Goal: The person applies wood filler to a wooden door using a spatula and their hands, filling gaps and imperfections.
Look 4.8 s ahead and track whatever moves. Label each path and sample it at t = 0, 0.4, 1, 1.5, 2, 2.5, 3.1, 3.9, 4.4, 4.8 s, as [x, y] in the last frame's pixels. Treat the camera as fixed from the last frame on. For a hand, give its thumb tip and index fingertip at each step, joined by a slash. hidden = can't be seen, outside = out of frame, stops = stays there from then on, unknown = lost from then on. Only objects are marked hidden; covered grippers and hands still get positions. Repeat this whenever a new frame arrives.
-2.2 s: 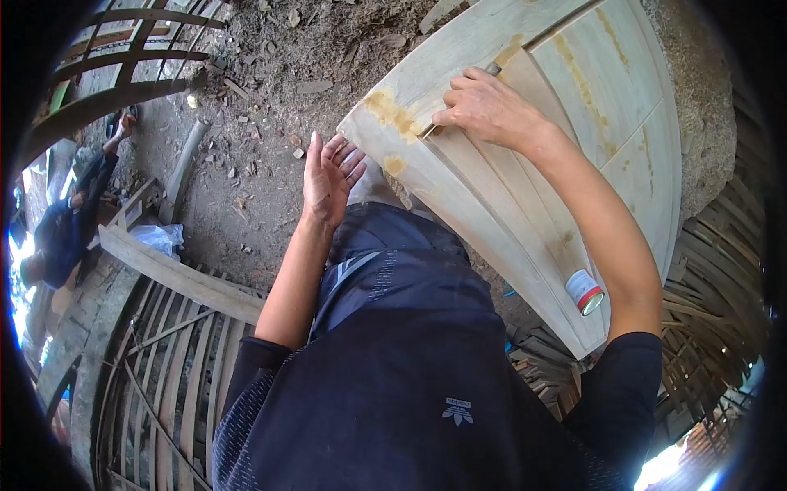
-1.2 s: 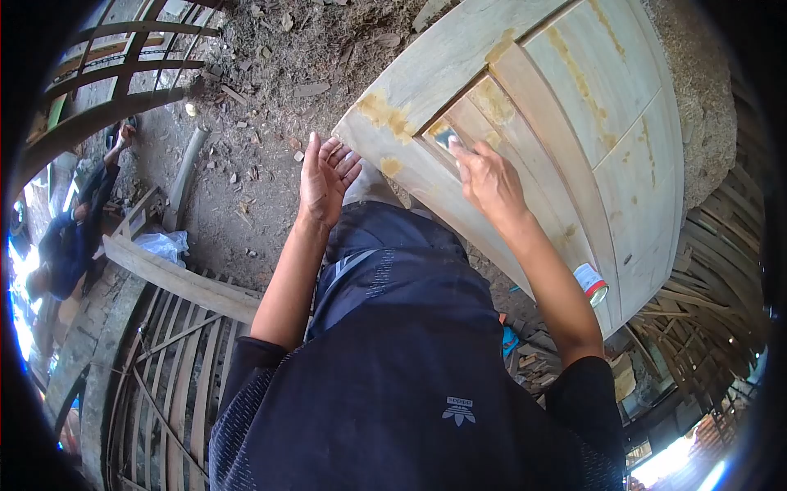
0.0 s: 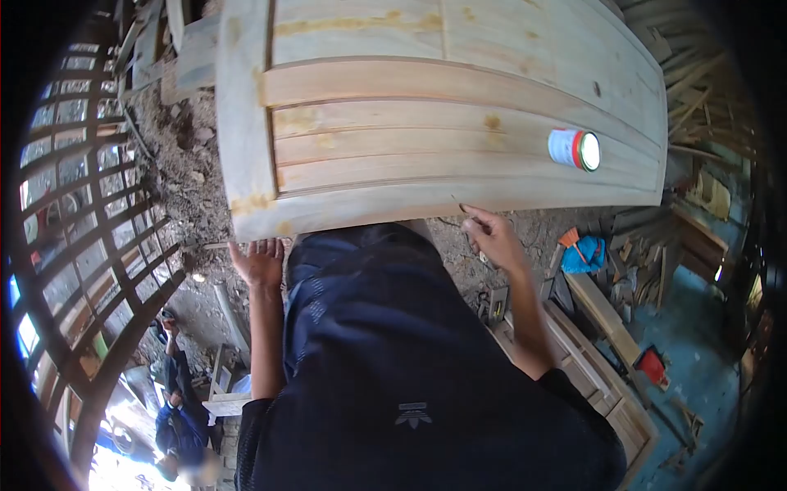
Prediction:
putty knife with wooden handle: [470, 223] [505, 218] [517, 154] [497, 166] [496, 179] [543, 179] [520, 183] [543, 127] [556, 70] [553, 56]
left hand: [227, 242]/[257, 232] [243, 236]/[277, 227] [257, 232]/[286, 224] [256, 231]/[284, 226] [251, 232]/[284, 228] [251, 229]/[284, 225] [256, 231]/[285, 226] [305, 230]/[327, 220] [294, 231]/[314, 202] [293, 227]/[309, 209]
right hand: [465, 224]/[461, 208] [502, 212]/[499, 199] [516, 168]/[512, 155] [500, 167]/[498, 159] [499, 188]/[496, 172] [539, 195]/[537, 183] [521, 183]/[520, 168] [544, 135]/[538, 123] [560, 77]/[555, 64] [558, 60]/[549, 51]

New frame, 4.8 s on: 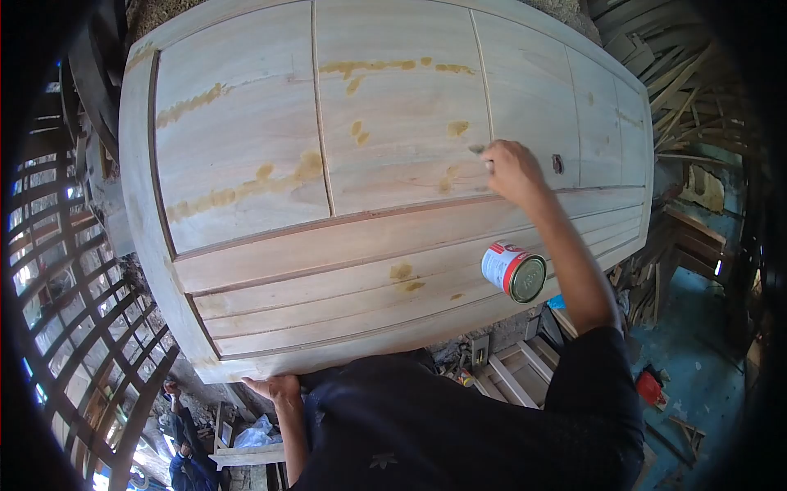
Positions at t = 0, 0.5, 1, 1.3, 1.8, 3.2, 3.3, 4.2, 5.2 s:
putty knife with wooden handle: [487, 157] [477, 145] [478, 175] [542, 152] [549, 143] [555, 118] [566, 136] [574, 309] [538, 290]
round metal can lid: [529, 279] [529, 279] [529, 279] [529, 279] [529, 279] [529, 279] [529, 279] [532, 282] [420, 332]
left hand: [240, 377]/[253, 352] [240, 375]/[250, 351] [239, 378]/[251, 352] [240, 375]/[253, 348] [239, 372]/[250, 347] [271, 394]/[273, 370] [306, 401]/[298, 382] [524, 311]/[548, 260] [455, 345]/[406, 313]
right hand: [492, 163]/[482, 150] [487, 156]/[479, 144] [490, 192]/[478, 175] [548, 163]/[546, 148] [545, 161]/[540, 157] [558, 130]/[552, 124] [574, 140]/[567, 136] [581, 303]/[576, 292] [549, 286]/[548, 286]

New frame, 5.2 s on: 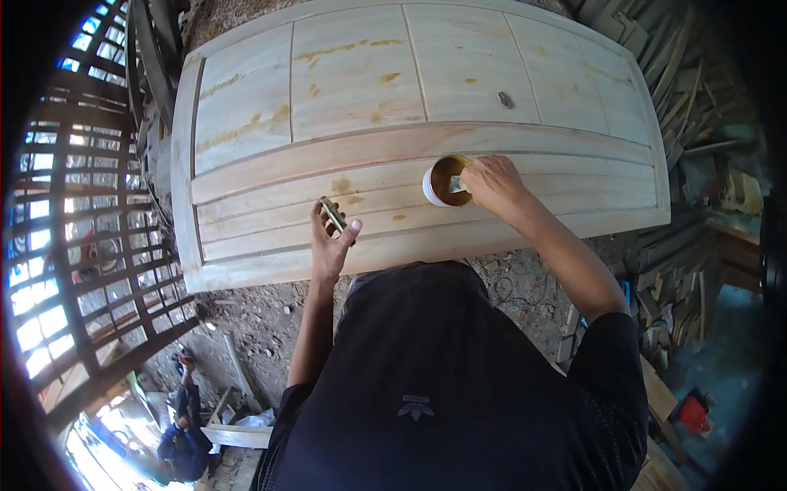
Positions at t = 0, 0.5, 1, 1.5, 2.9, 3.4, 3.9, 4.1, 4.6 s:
putty knife with wooden handle: [462, 184] [466, 190] [484, 197] [499, 218] [603, 121] [607, 124] [611, 129] [603, 126] [607, 120]
round metal can lid: [333, 215] [313, 231] [329, 226] [438, 197] [465, 171] [464, 170] [464, 170] hidden hidden
left hand: [358, 222]/[325, 199] [335, 236]/[302, 216] [354, 236]/[320, 210] [454, 231]/[436, 160] [479, 174]/[451, 141] stops
right hand: [474, 179]/[476, 181] [479, 183]/[480, 184] [495, 203]/[484, 186] [492, 225]/[503, 207] [607, 130]/[604, 119] [611, 125]/[609, 125] [612, 125]/[609, 122] stops

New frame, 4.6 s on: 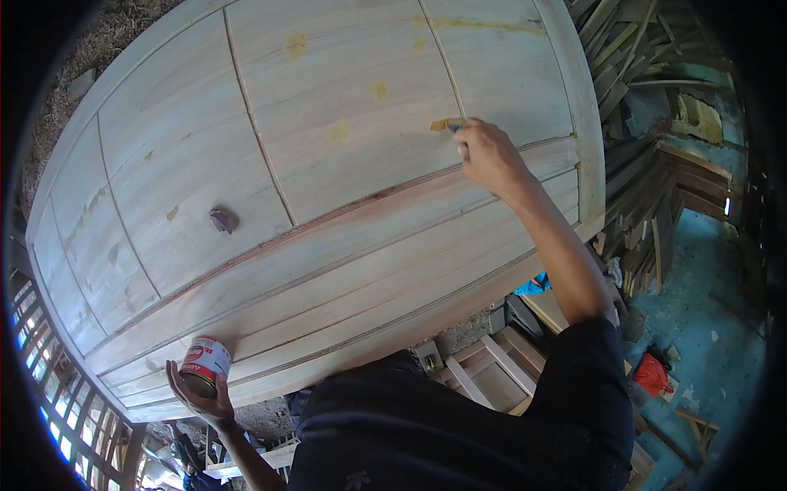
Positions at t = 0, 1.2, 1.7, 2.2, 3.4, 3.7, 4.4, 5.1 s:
putty knife with wooden handle: [461, 139] [439, 150] [433, 146] [412, 170] [373, 198] [367, 205] [368, 174] [344, 204]
right hand: [470, 141]/[464, 131] [440, 142]/[440, 142] [426, 157]/[421, 149] [407, 179]/[402, 170] [371, 195]/[365, 182] [363, 188]/[359, 170] [358, 182]/[353, 165] [349, 207]/[338, 190]

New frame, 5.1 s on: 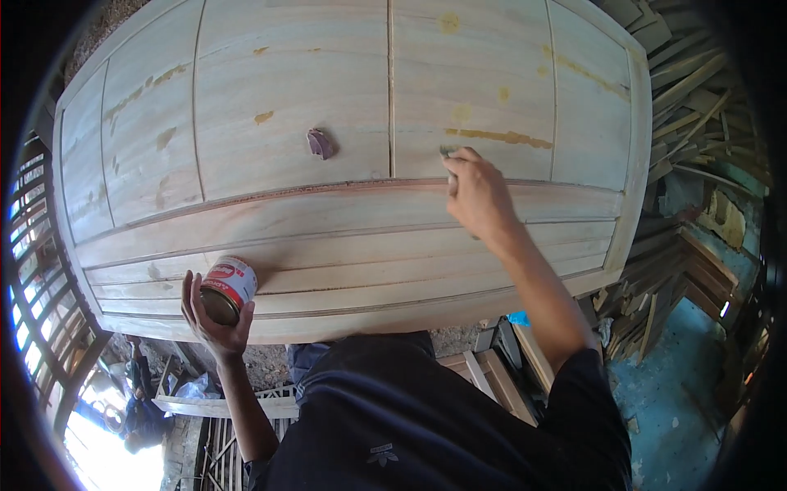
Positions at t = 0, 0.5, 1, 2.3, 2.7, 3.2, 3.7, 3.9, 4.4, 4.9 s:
putty knife with wooden handle: [451, 176] [445, 185] [431, 282] [222, 323] [225, 334] [228, 329] [394, 306] [470, 208] [475, 157] [447, 179]
round metal can lid: [219, 306] [217, 307] [217, 313] [197, 379] [190, 370] [192, 364] [219, 311] stops
left hand: [246, 301]/[195, 275] [247, 302]/[196, 276] [250, 316]/[194, 287] [189, 384]/[185, 364] [188, 376]/[176, 354] [213, 379]/[176, 339] [244, 318]/[190, 288] [242, 312]/[195, 283] [243, 308]/[197, 274] [242, 308]/[198, 272]
right hand: [457, 179]/[450, 162] [449, 176]/[445, 158] [431, 272]/[408, 241] [217, 320]/[223, 315] [234, 345]/[231, 330] [247, 328]/[226, 334] [389, 307]/[384, 279] [469, 216]/[468, 192] [476, 165]/[474, 155] [446, 169]/[449, 159]

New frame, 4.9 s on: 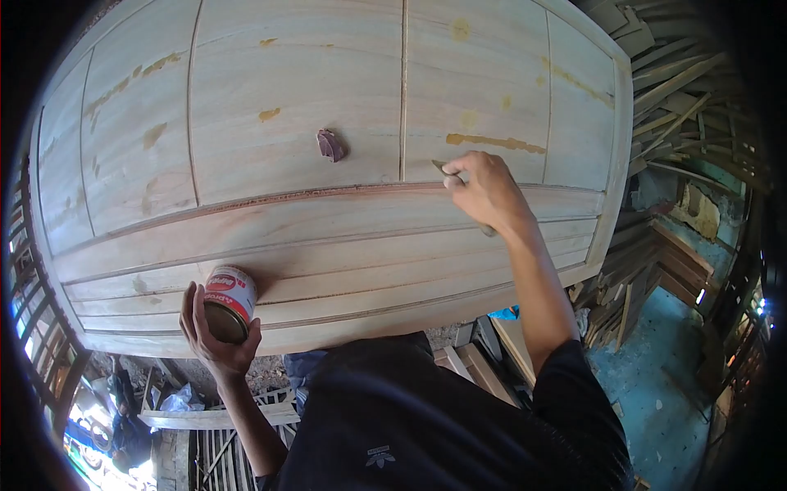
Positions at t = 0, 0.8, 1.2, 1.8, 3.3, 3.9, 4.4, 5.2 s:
putty knife with wooden handle: [459, 184] [432, 167] [431, 186] [425, 163] [532, 154] [553, 185] [567, 171] [570, 186]
right hand: [459, 175]/[459, 165] [429, 161]/[429, 156] [428, 178]/[426, 166] [420, 170]/[418, 155] [546, 165]/[527, 155] [557, 183]/[551, 170] [565, 181]/[563, 166] [574, 184]/[572, 174]

